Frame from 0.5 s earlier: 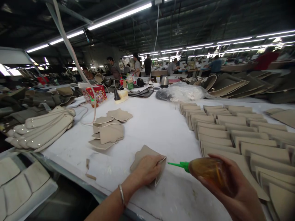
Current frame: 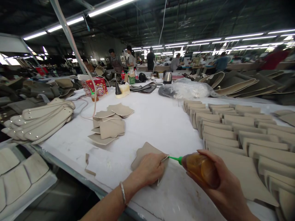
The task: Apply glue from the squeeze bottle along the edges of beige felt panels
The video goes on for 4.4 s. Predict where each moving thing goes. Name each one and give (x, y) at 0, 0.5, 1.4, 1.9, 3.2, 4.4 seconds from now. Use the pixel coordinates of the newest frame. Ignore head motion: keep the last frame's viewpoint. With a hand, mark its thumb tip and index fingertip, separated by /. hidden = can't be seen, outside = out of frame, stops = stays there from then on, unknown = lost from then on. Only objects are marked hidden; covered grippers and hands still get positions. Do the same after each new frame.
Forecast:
amber glue squeeze bottle with green nozzle: (198, 168) (201, 169) (203, 167) (203, 169) (203, 184) (204, 172)
right hand: (192, 171)/(199, 154) (194, 169)/(201, 154) (198, 168)/(203, 155) (198, 170)/(203, 157) (200, 187)/(202, 168) (199, 173)/(204, 159)

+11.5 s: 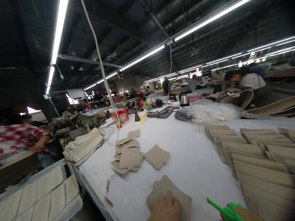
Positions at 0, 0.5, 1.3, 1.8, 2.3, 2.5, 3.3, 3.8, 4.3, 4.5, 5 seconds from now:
beige felt panel: (169, 198) (169, 199) (165, 194) (166, 200) (166, 204) stops
left hand: outside/(176, 203) outside/(176, 204) (175, 211)/(178, 207) (173, 207)/(188, 201) (177, 214)/(192, 207) (177, 215)/(192, 209) (180, 218)/(189, 217) (181, 216)/(191, 212) (180, 217)/(191, 213) (181, 217)/(191, 211) (178, 214)/(189, 204)

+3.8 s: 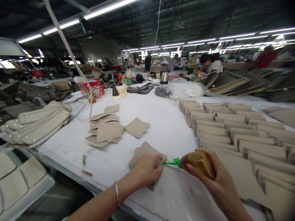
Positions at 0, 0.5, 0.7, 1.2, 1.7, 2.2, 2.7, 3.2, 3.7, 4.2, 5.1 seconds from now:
amber glue squeeze bottle with green nozzle: (197, 165) (197, 171) (197, 171) (198, 169) (195, 181) (197, 183) (196, 180) (195, 182) (197, 175) (197, 180) (204, 174)
left hand: (159, 167)/(165, 163) (158, 167)/(165, 163) (159, 167)/(166, 161) (156, 166)/(164, 158) stops
right hand: (190, 164)/(197, 153) (191, 169)/(198, 157) (190, 169)/(198, 158) (191, 169)/(198, 158) (191, 179)/(195, 165) (191, 183)/(195, 169) (191, 179)/(196, 165) (191, 179)/(195, 164) (193, 175)/(197, 160) (191, 181)/(196, 167) (205, 172)/(202, 163)

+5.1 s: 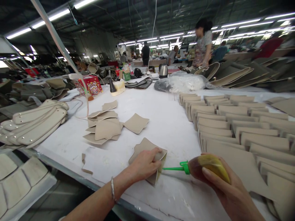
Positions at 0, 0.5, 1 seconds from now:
amber glue squeeze bottle with green nozzle: (206, 169) outside hidden
beige felt panel: (148, 158) (149, 159) (212, 163)
left hand: (158, 162)/(164, 153) (145, 150)/(140, 150) (204, 171)/(197, 165)
right hand: (207, 167)/(204, 158) outside unknown

